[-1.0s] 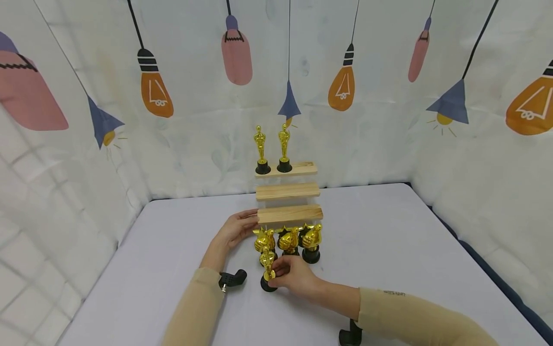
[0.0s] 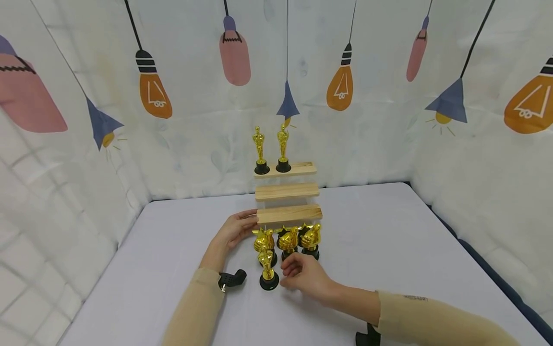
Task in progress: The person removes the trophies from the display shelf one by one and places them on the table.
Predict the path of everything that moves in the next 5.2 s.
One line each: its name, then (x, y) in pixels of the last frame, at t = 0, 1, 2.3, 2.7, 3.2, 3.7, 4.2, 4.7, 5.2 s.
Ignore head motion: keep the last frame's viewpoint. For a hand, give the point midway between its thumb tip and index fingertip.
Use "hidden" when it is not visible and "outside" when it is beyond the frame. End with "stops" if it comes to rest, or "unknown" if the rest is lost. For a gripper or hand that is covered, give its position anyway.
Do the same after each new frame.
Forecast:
right hand: (273, 280) (285, 232) (290, 170) (287, 162) (281, 158) (281, 157) (274, 160) stops

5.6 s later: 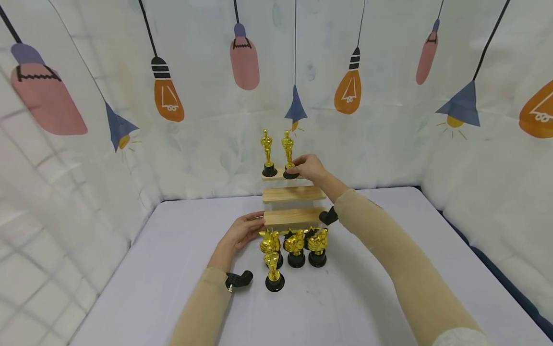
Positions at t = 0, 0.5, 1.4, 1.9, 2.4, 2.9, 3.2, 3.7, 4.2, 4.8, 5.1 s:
gold statuette trophy with black base: (289, 156) (289, 158) (293, 167) (294, 178) (298, 190) (301, 204) (304, 213) (303, 229) (301, 249) (301, 264) (302, 266)
right hand: (280, 166) (280, 168) (284, 179) (285, 191) (289, 204) (291, 219) (293, 229) (294, 246) (293, 263) (292, 276) (293, 280)

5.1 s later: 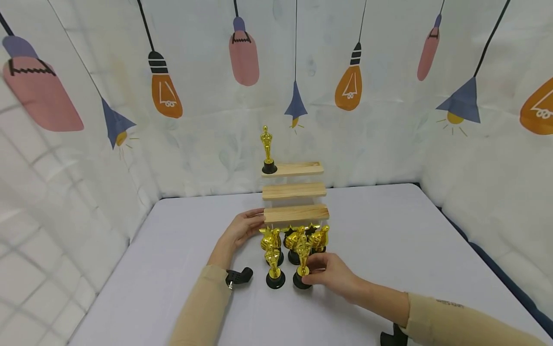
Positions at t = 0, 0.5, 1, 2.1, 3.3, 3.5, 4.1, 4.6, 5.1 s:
right hand: (294, 277) (293, 279) (294, 278) (294, 276) (311, 246) (312, 225) (299, 186) (286, 168) (272, 164)

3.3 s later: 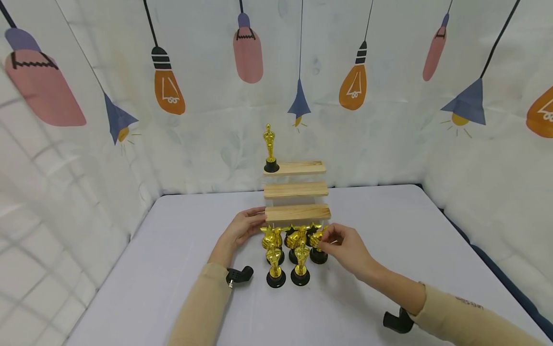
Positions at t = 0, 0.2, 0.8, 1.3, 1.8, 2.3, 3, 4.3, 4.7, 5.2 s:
gold statuette trophy with black base: (270, 150) (270, 150) (270, 150) (270, 150) (270, 150) (270, 150) (270, 151) (272, 152) (278, 149) (289, 152)
right hand: (313, 246) (314, 225) (301, 185) (288, 167) (275, 163) (267, 159) (264, 158) (263, 161) (268, 159) (279, 162)

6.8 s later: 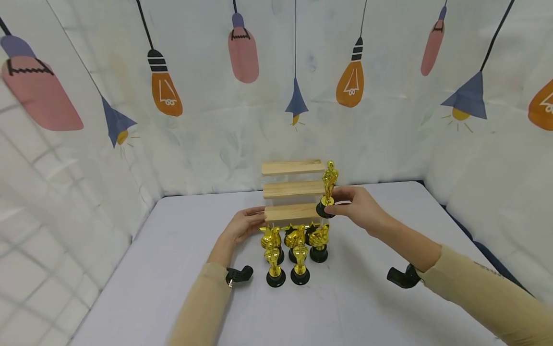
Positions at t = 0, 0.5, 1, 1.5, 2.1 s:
gold statuette trophy with black base: (328, 191) (342, 211) (345, 226) (336, 242) (328, 256)
right hand: (318, 204) (329, 224) (333, 239) (326, 254) (319, 267)

